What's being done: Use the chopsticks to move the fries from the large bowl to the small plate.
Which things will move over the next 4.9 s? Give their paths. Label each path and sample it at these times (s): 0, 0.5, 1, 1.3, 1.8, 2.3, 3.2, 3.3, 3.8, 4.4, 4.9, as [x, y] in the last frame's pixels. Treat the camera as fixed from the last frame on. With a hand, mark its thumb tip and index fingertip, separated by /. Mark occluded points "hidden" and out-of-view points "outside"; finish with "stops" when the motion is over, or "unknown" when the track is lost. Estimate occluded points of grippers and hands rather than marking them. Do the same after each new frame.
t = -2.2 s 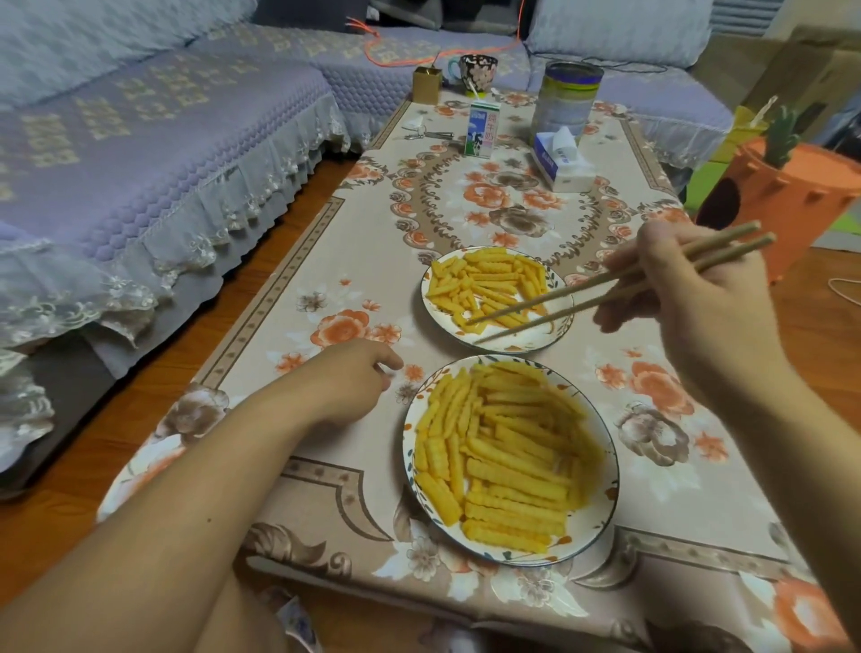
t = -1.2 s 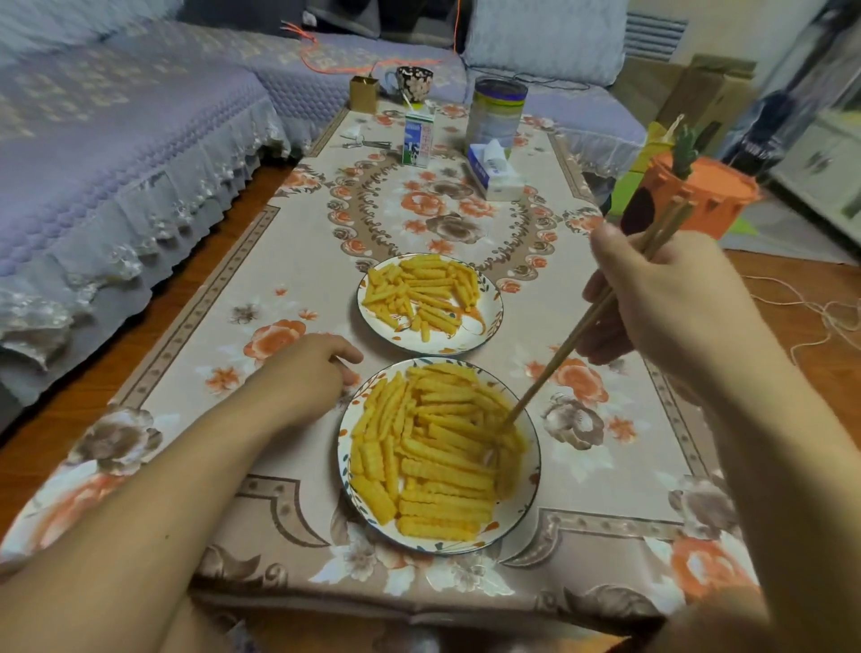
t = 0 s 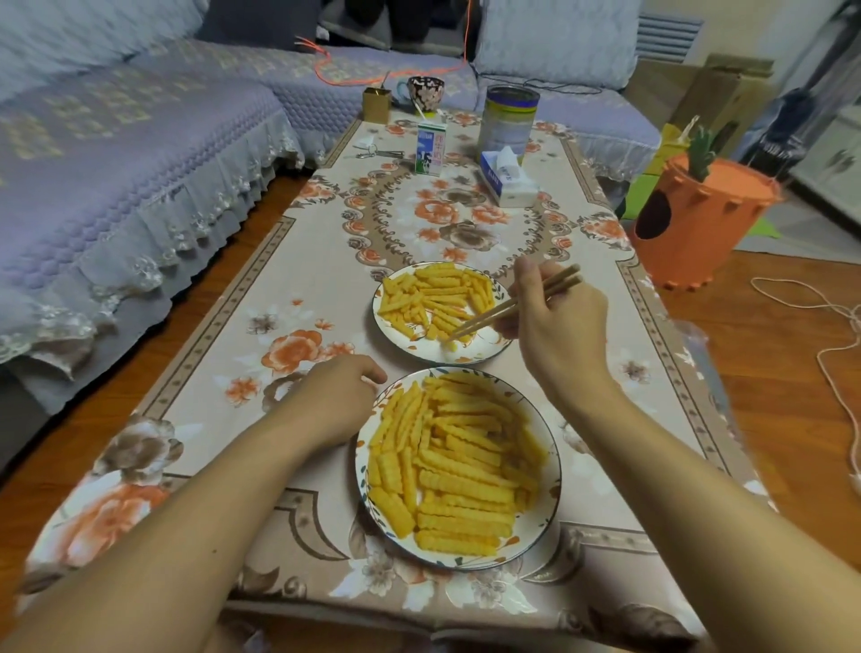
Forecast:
pair of wooden chopsticks: [515, 304] [640, 353] [649, 296] [514, 307] [510, 300] [654, 376] [461, 293] [477, 294] [594, 386] [526, 301] [543, 292]
left hand: [358, 381]/[387, 378] [394, 358]/[385, 391] [386, 348]/[386, 389] [384, 356]/[372, 405] [375, 362]/[372, 414] [359, 437]/[396, 428] [325, 417]/[356, 419] [319, 419]/[355, 421] [307, 394]/[305, 408] [320, 399]/[322, 393] [292, 405]/[295, 403]
right hand: [524, 253]/[507, 299] [642, 263]/[627, 330] [681, 233]/[645, 274] [531, 255]/[510, 295] [518, 247]/[502, 295] [664, 301]/[642, 352] [470, 248]/[456, 285] [497, 243]/[475, 282] [617, 310]/[587, 362] [548, 257]/[525, 283] [583, 241]/[548, 279]

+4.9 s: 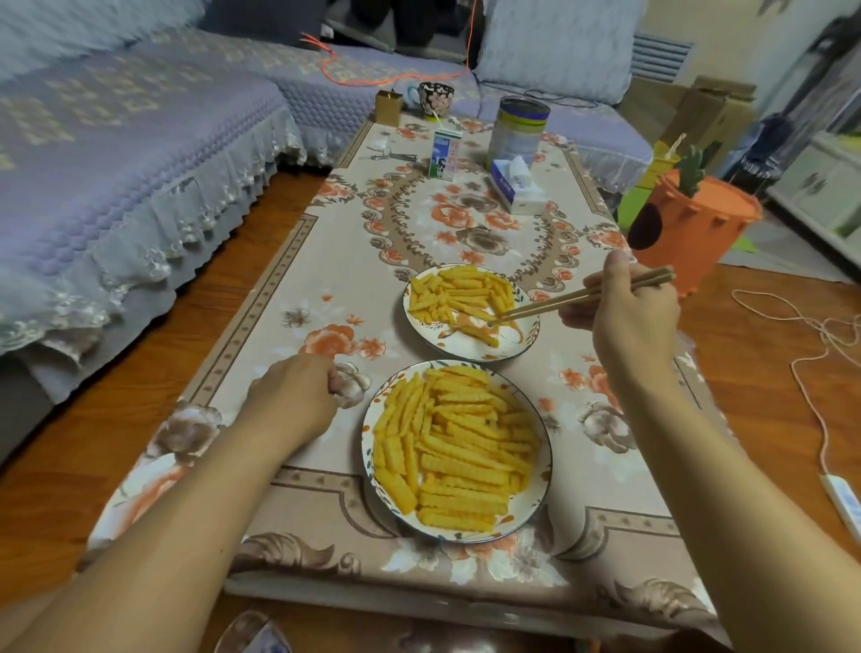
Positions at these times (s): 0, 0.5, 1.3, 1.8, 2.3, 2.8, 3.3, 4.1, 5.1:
pair of wooden chopsticks: [580, 296] [593, 353] [553, 302] [579, 327] [529, 287] [537, 290] [625, 317] [544, 276] [649, 325]
left hand: [334, 395]/[338, 393] [306, 368]/[312, 358] [352, 398]/[354, 375] [369, 387]/[376, 401] [368, 399]/[373, 432] [345, 387]/[328, 349] [354, 415]/[325, 367] [334, 412]/[318, 376] [332, 421]/[314, 389]
right hand: [620, 252]/[584, 285] [625, 276]/[590, 330] [567, 257]/[547, 290] [602, 249]/[570, 309] [563, 233]/[538, 269] [569, 234]/[540, 278] [670, 238]/[624, 296] [561, 233]/[544, 267] [683, 280]/[647, 306]

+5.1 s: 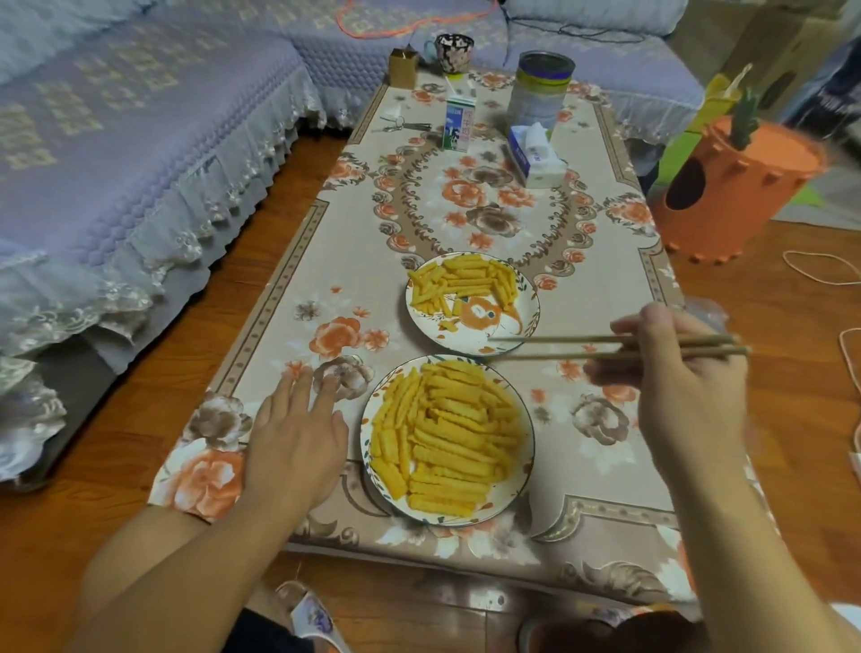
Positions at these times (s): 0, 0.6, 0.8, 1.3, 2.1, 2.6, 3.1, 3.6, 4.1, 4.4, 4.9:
pair of wooden chopsticks: [615, 347] [519, 260] [515, 260] [540, 262] [542, 260] [568, 381] [578, 300] [546, 304] [554, 386] [582, 363] [534, 290]
short crinkle-cut fry: hidden hidden hidden hidden [480, 335] [480, 335] [480, 335] [478, 335] [443, 436] hidden hidden
right hand: [651, 305]/[613, 329] [547, 222]/[529, 247] [541, 223]/[526, 247] [559, 215]/[539, 250] [561, 214]/[538, 250] [593, 320]/[565, 364] [606, 258]/[578, 282] [567, 256]/[547, 286] [574, 318]/[547, 373] [598, 302]/[575, 344] [553, 252]/[534, 275]

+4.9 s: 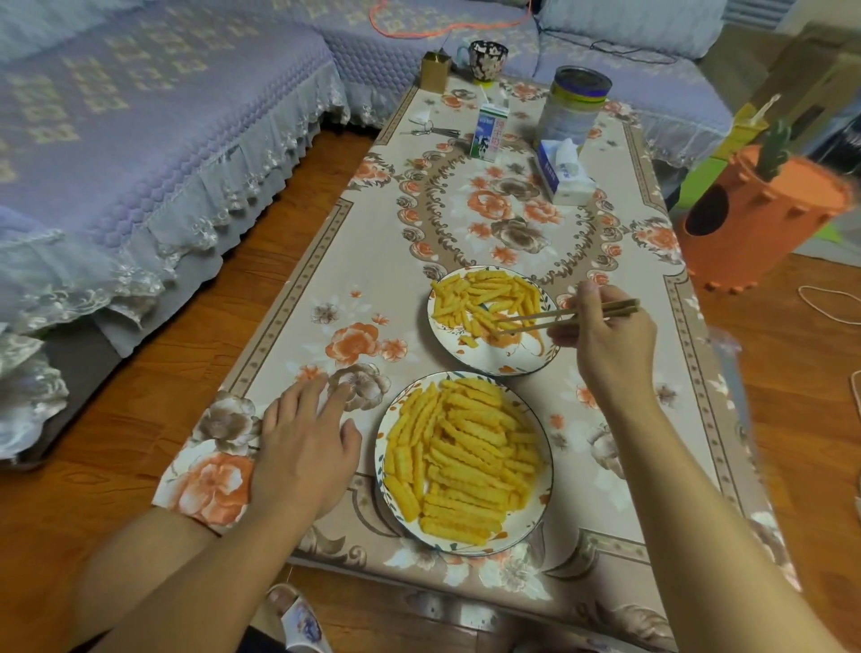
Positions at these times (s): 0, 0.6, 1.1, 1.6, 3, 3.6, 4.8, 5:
pair of wooden chopsticks: [568, 316] [625, 367] [662, 399] [562, 309] [644, 367] [542, 292] [652, 394] [612, 351]
left hand: [347, 420]/[337, 387] [347, 421]/[338, 387] [346, 422]/[337, 386] [348, 420]/[338, 388] [347, 424]/[337, 391] [348, 421]/[338, 391] [320, 381]/[353, 352] [354, 362]/[374, 351]
right hand: [591, 279]/[569, 301] [672, 303]/[630, 349] [685, 345]/[652, 381] [584, 279]/[563, 296] [692, 327]/[649, 353] [572, 248]/[538, 290] [686, 358]/[649, 372] [651, 313]/[616, 332]

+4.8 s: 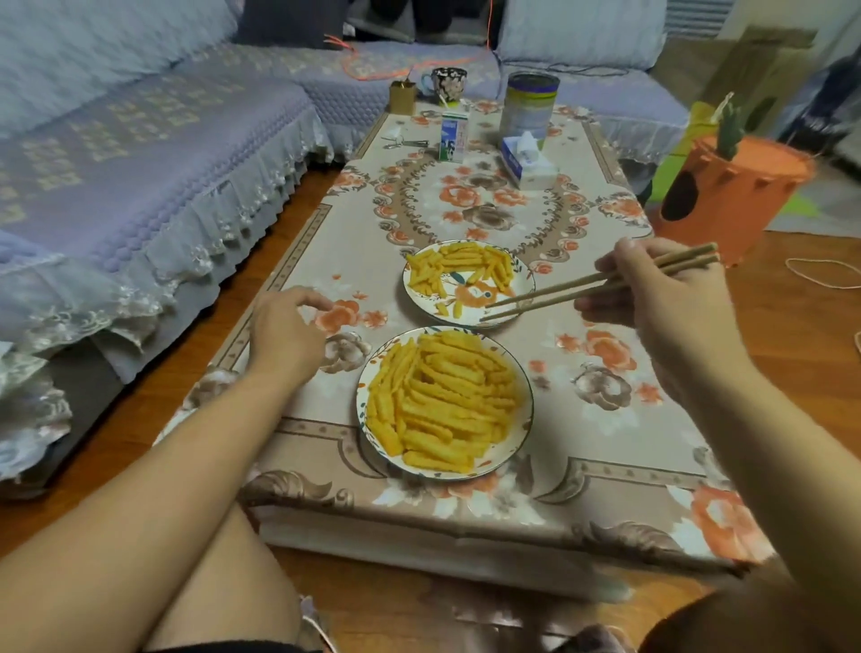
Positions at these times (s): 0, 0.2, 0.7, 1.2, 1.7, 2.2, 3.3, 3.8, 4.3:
pair of wooden chopsticks: [600, 284] [566, 266] [522, 273] [608, 303] [587, 267] [504, 284] [549, 250] [516, 238] [493, 307]
small crinkle-cut fry piece: [457, 310] [457, 310] [461, 307] [505, 400] hidden hidden hidden hidden hidden
left hand: [301, 338]/[330, 308] [333, 321]/[349, 305] [374, 309]/[363, 349] [387, 310]/[367, 354] [382, 311]/[374, 353] [387, 305]/[373, 349] [373, 339]/[384, 357] [364, 345]/[384, 358] [379, 346]/[386, 355]
right hand: [622, 241]/[594, 266] [593, 222]/[568, 249] [534, 231]/[515, 264] [620, 234]/[594, 292] [612, 225]/[578, 254] [514, 252]/[499, 273] [571, 207]/[547, 239] [539, 185]/[515, 231] [516, 227]/[495, 287]

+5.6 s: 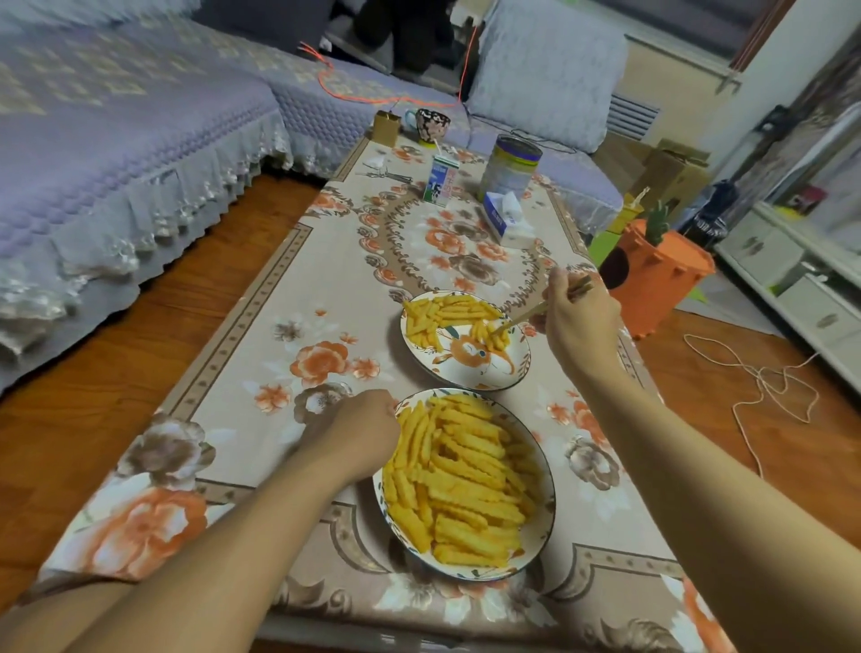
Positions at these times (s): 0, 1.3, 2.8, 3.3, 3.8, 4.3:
pair of wooden chopsticks: [541, 308] [564, 312] [550, 330] [586, 370] [580, 324] [588, 352]
right hand: [558, 266]/[540, 300] [590, 272]/[571, 298] [578, 284]/[551, 322] [593, 295]/[579, 348] [609, 280]/[585, 311] [621, 278]/[595, 327]

